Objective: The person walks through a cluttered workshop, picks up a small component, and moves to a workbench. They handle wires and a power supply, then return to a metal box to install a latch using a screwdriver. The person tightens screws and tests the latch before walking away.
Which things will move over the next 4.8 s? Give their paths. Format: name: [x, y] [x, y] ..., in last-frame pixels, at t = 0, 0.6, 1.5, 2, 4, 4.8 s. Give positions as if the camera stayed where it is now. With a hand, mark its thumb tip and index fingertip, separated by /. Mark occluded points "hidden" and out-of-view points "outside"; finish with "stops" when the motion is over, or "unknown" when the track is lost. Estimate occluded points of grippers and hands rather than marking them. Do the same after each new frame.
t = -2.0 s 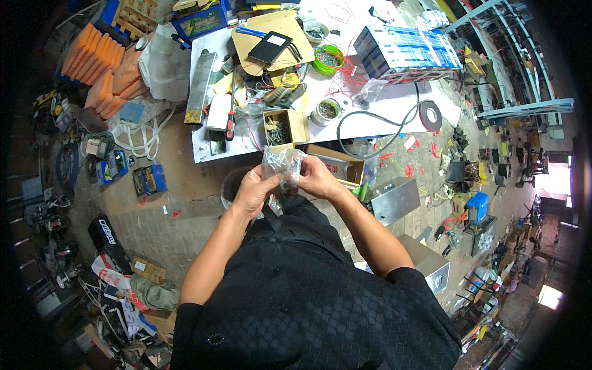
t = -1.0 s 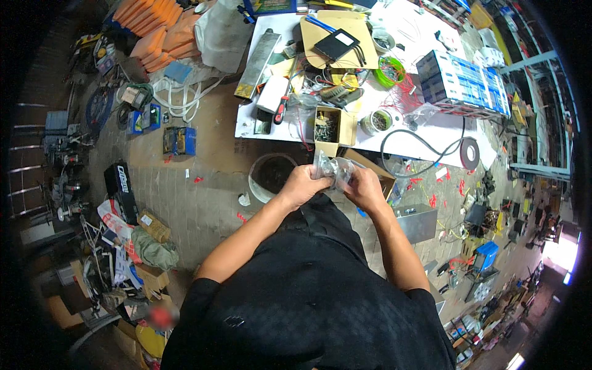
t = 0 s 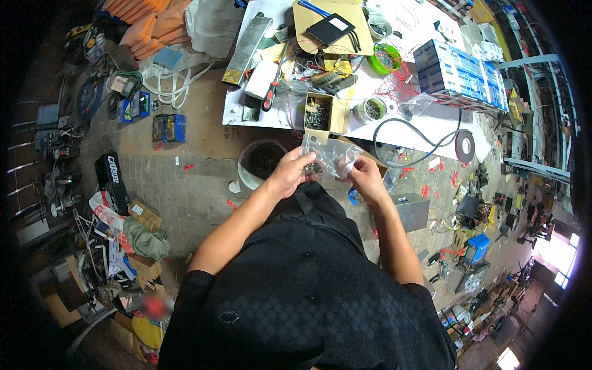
clear plastic bag of small parts: [328, 155] [329, 133] [327, 109] [331, 107] [327, 109] hidden
small black latch part: hidden hidden [334, 122] [337, 122] [363, 171] [364, 277]
left hand: [314, 153]/[319, 152] [315, 135]/[319, 132] [331, 123]/[333, 116] [335, 123]/[337, 119] [327, 119]/[324, 113] [367, 273]/[362, 275]
right hand: [342, 163]/[338, 162] [343, 139]/[340, 139] [339, 121]/[334, 125] [341, 120]/[338, 127] [366, 171]/[363, 171] [368, 280]/[370, 273]

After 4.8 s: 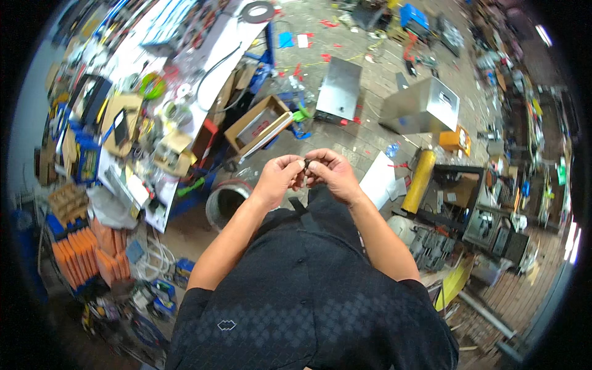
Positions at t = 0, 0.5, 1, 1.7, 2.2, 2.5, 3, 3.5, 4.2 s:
small black latch part: [306, 166] [410, 155] [433, 141] [447, 105] [441, 96] stops
steel box with handle and yellow-green lining: [422, 107] [422, 107] [422, 107] [422, 107] [425, 115] [422, 118] stops
left hand: [300, 162]/[304, 168] [411, 153]/[408, 157] [434, 138]/[431, 142] [445, 101]/[441, 104] [436, 90]/[435, 81] [437, 92]/[434, 88] [438, 94]/[435, 93] stops
right hand: [312, 164]/[307, 158] [411, 157]/[408, 151] [434, 144]/[431, 141] [449, 107]/[448, 107] [443, 96]/[442, 98] stops

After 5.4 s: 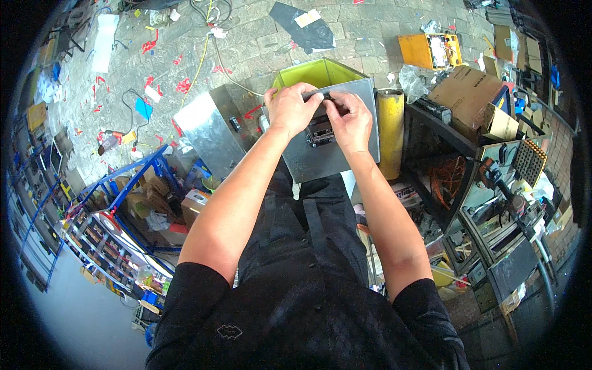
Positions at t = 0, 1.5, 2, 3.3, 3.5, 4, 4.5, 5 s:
left hand: [320, 97]/[313, 95] [318, 97]/[314, 93] [317, 102]/[312, 97] [316, 102]/[308, 96] [317, 104]/[307, 96] [319, 105]/[311, 98] [317, 105]/[310, 98] [313, 108]/[307, 101]

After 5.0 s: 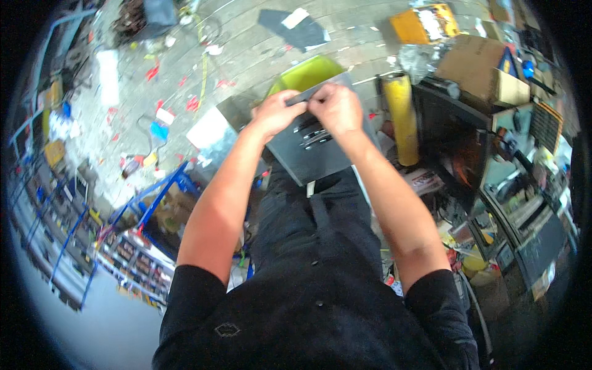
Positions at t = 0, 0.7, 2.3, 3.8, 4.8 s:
small black latch part: [308, 102] hidden hidden [294, 100] [297, 99]
left hand: [303, 106]/[298, 100] [290, 101]/[287, 93] [289, 99]/[283, 93] [293, 104]/[292, 99] [298, 103]/[295, 97]
right hand: [312, 103]/[316, 101] [306, 100]/[308, 95] [493, 169]/[489, 167] [319, 114]/[318, 104] [320, 115]/[320, 106]

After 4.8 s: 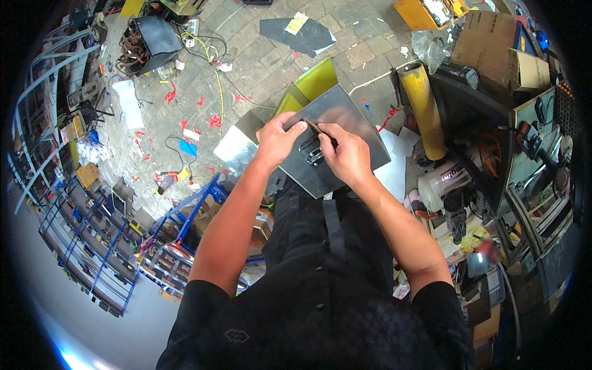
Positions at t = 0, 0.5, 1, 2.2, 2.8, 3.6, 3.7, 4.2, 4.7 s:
slim metal screwdriver: [321, 131] [319, 140] [316, 140] [316, 138] [318, 143] [317, 144] [315, 145] [317, 137] [333, 146]
right hand: [324, 138]/[324, 128] [320, 145]/[320, 134] [317, 146]/[319, 135] [318, 144]/[319, 133] [319, 148]/[320, 136] [316, 148]/[318, 138] [315, 147]/[317, 138] [320, 144]/[321, 137] [336, 152]/[336, 143]

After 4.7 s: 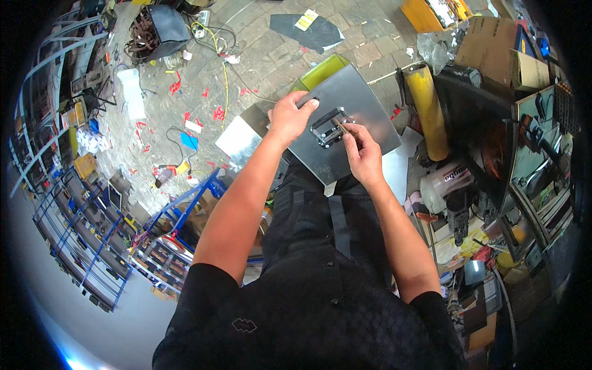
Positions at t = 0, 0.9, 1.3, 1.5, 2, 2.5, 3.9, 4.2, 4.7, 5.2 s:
slim metal screwdriver: [343, 130] [346, 128] [346, 127] [347, 128] [348, 128] [346, 128] [330, 123] stops
left hand: [314, 104]/[308, 98] [315, 102]/[312, 97] [316, 101]/[312, 97] [315, 103]/[311, 98] [319, 104]/[316, 100] [317, 104]/[316, 99] [319, 115]/[319, 105] stops
right hand: [347, 136]/[347, 128] [348, 133]/[346, 127] [348, 133]/[346, 127] [349, 133]/[346, 127] [350, 134]/[348, 128] [349, 134]/[346, 128] [332, 129]/[333, 118] [333, 128]/[333, 117] [328, 125]/[329, 118] [330, 127]/[328, 121]

